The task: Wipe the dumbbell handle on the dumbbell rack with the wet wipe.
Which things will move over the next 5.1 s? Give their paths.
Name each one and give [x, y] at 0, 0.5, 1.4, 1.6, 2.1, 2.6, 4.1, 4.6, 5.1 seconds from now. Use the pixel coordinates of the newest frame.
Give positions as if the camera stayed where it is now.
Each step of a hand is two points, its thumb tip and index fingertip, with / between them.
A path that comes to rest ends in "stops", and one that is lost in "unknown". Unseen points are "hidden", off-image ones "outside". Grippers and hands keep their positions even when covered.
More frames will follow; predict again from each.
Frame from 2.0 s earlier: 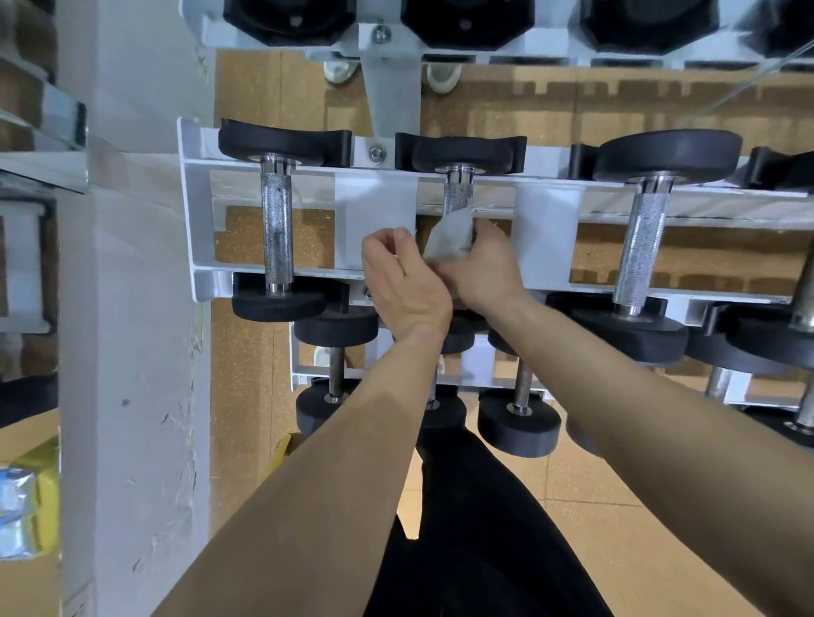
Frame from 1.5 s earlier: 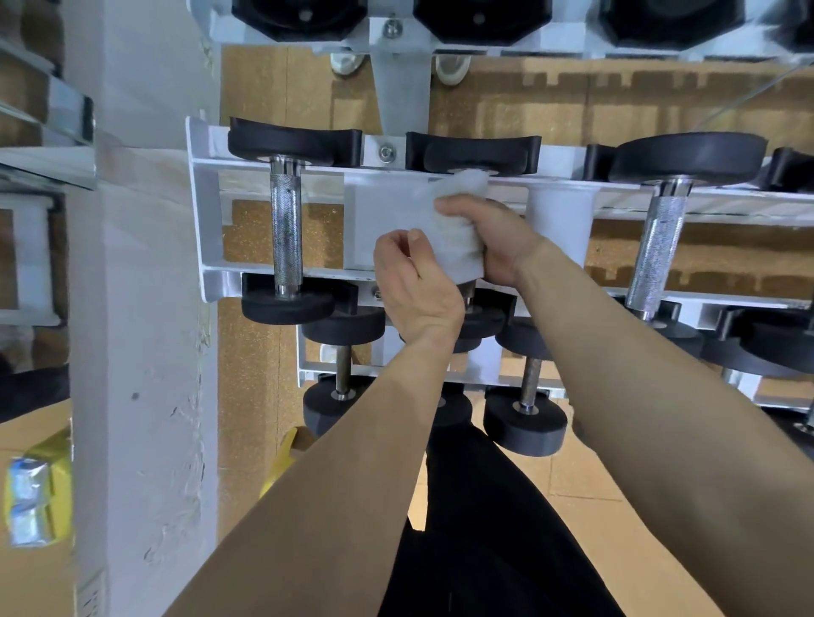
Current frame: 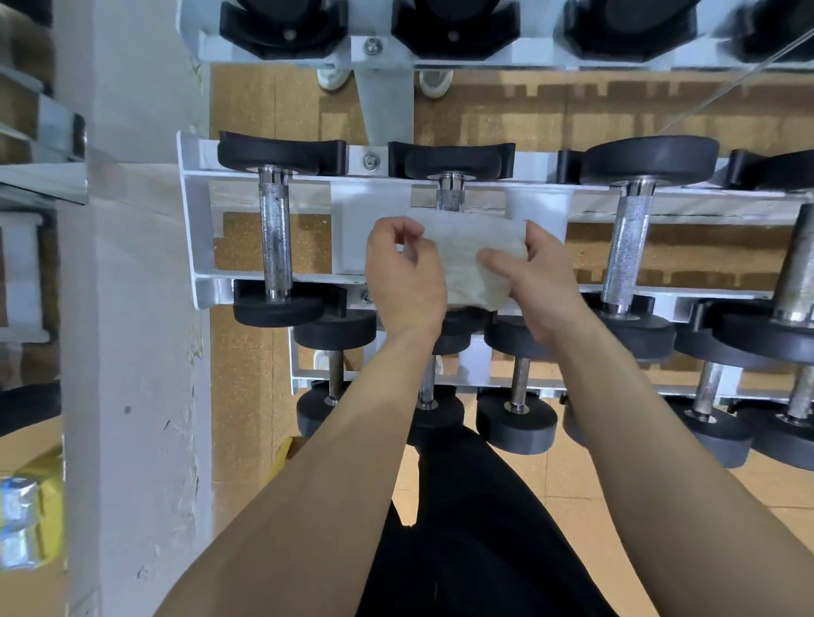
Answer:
white wet wipe: [467, 254] [455, 245] [451, 225] [450, 223] [460, 232] [455, 237] [453, 246] stops
left hand: [415, 247]/[419, 232] [441, 223]/[424, 216] [474, 236]/[462, 244] [476, 233]/[456, 237] [485, 187]/[484, 206] [497, 242]/[472, 250] [489, 231]/[481, 244] [472, 235]/[451, 232] [490, 254]/[463, 257]
right hand: [477, 258]/[483, 235] [504, 227]/[523, 203] [492, 244]/[483, 248] [494, 246]/[482, 247] [494, 251]/[490, 246] [504, 247]/[496, 247] stops

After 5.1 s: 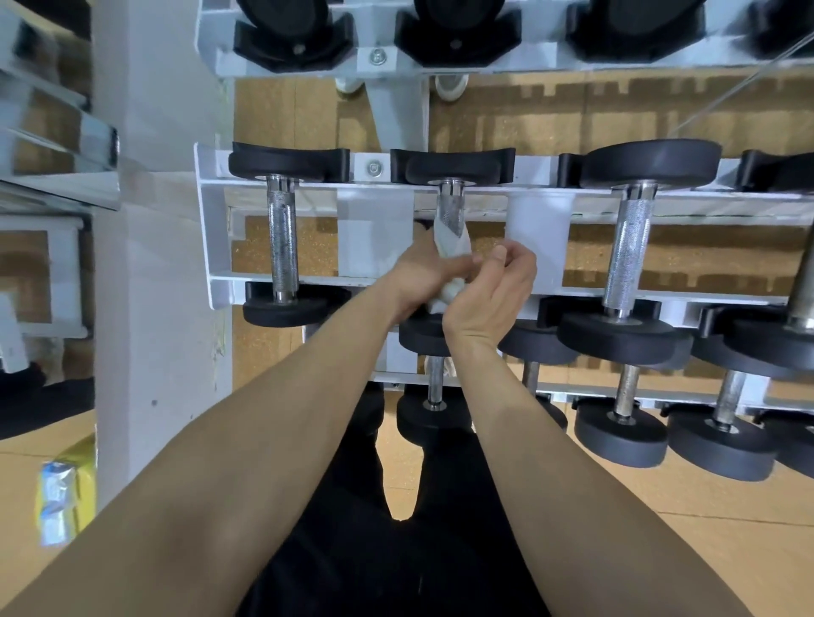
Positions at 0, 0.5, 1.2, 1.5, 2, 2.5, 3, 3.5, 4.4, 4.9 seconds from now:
white wet wipe: [452, 249] [444, 256] [429, 262] [413, 263] [420, 274] [445, 269] [454, 274] [446, 271] [451, 270] [481, 269]
left hand: [488, 258]/[464, 260] [435, 277]/[435, 276] [422, 293]/[426, 275] [402, 274]/[407, 266] [401, 277]/[402, 276] [435, 281]/[428, 276] [439, 289]/[445, 293] [414, 285]/[422, 281] [418, 279]/[424, 259] [426, 298]/[424, 265]
right hand: [503, 254]/[493, 248] [483, 323]/[482, 301] [485, 277]/[479, 259] [475, 282]/[459, 274] [476, 287]/[477, 300] [467, 279]/[467, 295] [479, 282]/[475, 292] [448, 288]/[465, 285] [457, 298]/[471, 307] [466, 302]/[478, 318]

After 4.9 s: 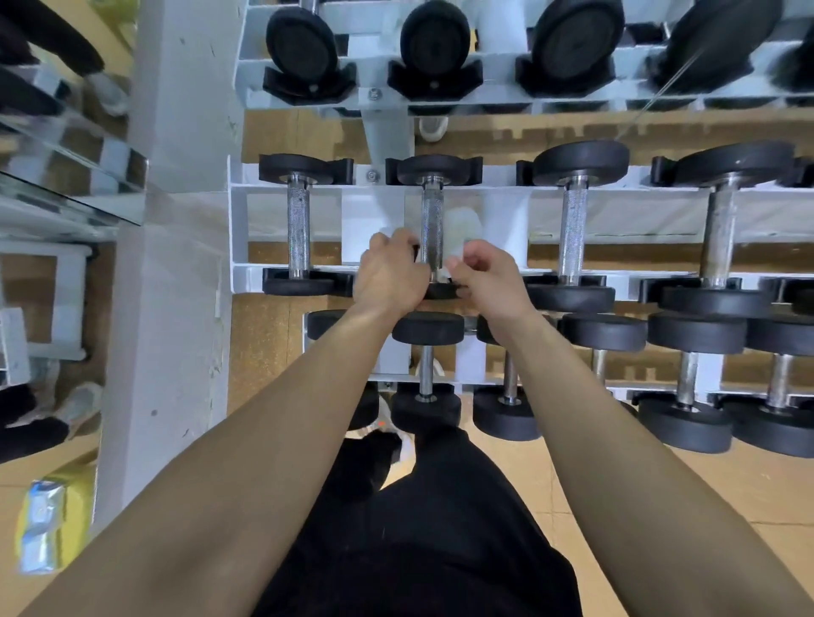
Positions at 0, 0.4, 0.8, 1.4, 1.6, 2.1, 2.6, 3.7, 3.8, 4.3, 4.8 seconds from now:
white wet wipe: [458, 237] [467, 273] [559, 289] [595, 222] [573, 226] [557, 219] [566, 222] [580, 239] [585, 235] [580, 230] [581, 215]
left hand: [416, 264]/[414, 241] [427, 234]/[442, 243] [522, 286]/[513, 235] [553, 217]/[549, 201] [525, 226]/[518, 206] [529, 242]/[522, 234] [526, 235]/[526, 239] [563, 235]/[551, 237] [564, 238]/[555, 237] [567, 197]/[552, 208] [566, 196]/[553, 185]
right hand: [448, 262]/[457, 270] [520, 276]/[490, 259] [636, 273]/[580, 273] [651, 226]/[627, 194] [617, 217]/[601, 193] [544, 199]/[553, 206] [548, 229]/[556, 227] [592, 232]/[598, 216] [599, 229]/[608, 207] [601, 222]/[612, 205] [617, 225]/[623, 204]

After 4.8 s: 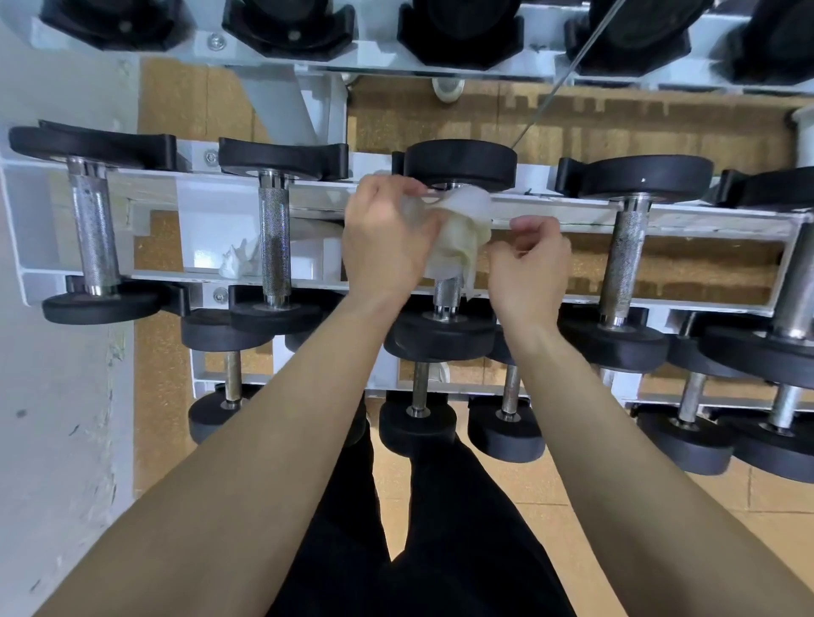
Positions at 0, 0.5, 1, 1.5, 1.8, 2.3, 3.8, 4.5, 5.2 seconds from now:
white wet wipe: [455, 235] [440, 222] [443, 243] [434, 230] [443, 234] [439, 231] [439, 236] [496, 260] [448, 261]
left hand: [437, 209]/[423, 194] [429, 242]/[414, 237] [425, 278]/[404, 259] [400, 253]/[396, 247] [391, 246]/[398, 250] [396, 243]/[400, 249] [394, 241]/[404, 252] [426, 261]/[422, 251] [391, 229]/[391, 229]
right hand: [499, 249]/[506, 225] [425, 224]/[430, 221] [455, 225]/[476, 212] [415, 218]/[425, 217] [422, 208]/[416, 215] [417, 198]/[422, 203] [410, 212]/[423, 216] [502, 283]/[493, 257] [486, 274]/[484, 264]

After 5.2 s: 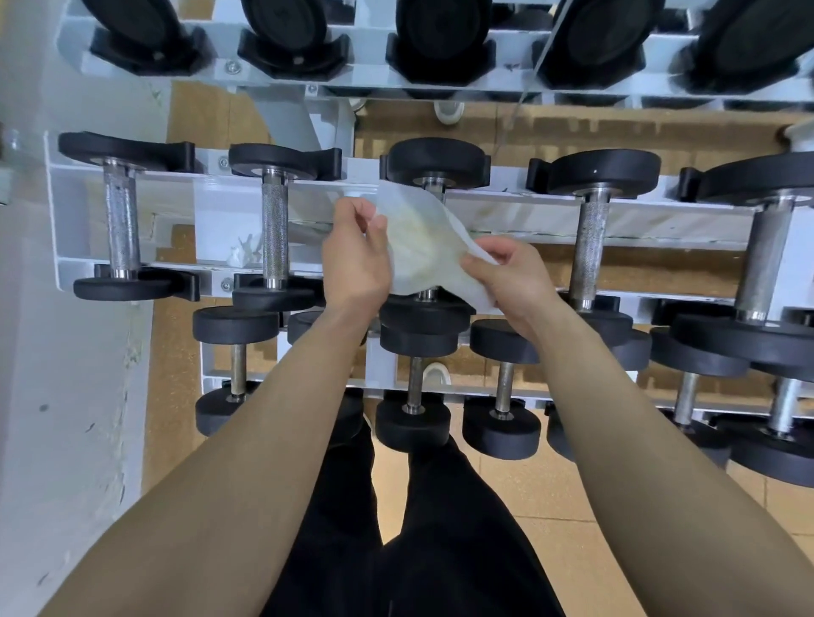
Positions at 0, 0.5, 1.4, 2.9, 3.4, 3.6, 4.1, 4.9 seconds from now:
white wet wipe: [425, 244] [428, 240] [444, 229] [423, 235] [425, 247] [428, 246] [440, 248] [436, 243]
left hand: [373, 215]/[373, 215] [374, 230]/[371, 228] [468, 199]/[470, 221] [411, 244]/[403, 266] [389, 242]/[399, 246] [389, 245]/[388, 259] [415, 259]/[422, 247] [456, 187]/[455, 212]
right hand: [461, 257]/[459, 249] [480, 227]/[486, 224] [484, 259]/[477, 251] [479, 257]/[475, 251] [460, 259]/[450, 269] [463, 268]/[458, 278] [446, 270]/[445, 274] [471, 271]/[455, 276]

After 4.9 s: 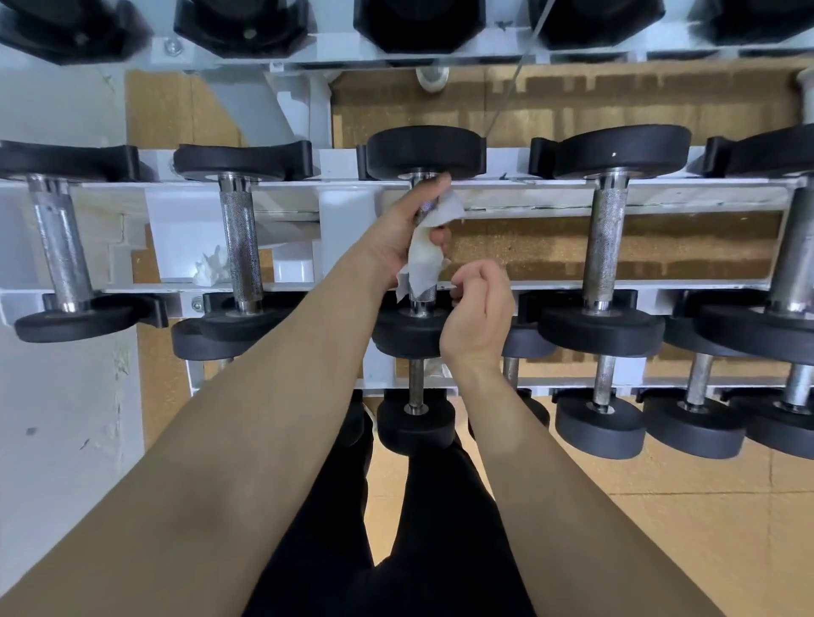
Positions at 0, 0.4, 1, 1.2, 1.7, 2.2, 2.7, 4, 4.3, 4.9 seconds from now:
white wet wipe: [429, 248] [430, 255] [436, 261] [423, 256] [402, 282] [411, 279] [409, 269] [408, 248] [418, 254] [417, 252]
left hand: [448, 181]/[449, 211] [463, 251]/[437, 253] [462, 228]/[447, 237] [437, 249]/[424, 258] [387, 291]/[396, 298] [410, 276]/[382, 242] [400, 257]/[391, 246] [350, 255]/[362, 254] [350, 252]/[366, 256] [352, 252]/[369, 257]
right hand: [471, 279]/[453, 286] [473, 277]/[453, 289] [474, 280]/[455, 289] [474, 279]/[454, 288] [452, 267]/[450, 242] [420, 259]/[416, 250] [422, 255]/[425, 266] [374, 244]/[391, 241] [386, 212]/[400, 218] [383, 236]/[407, 229]

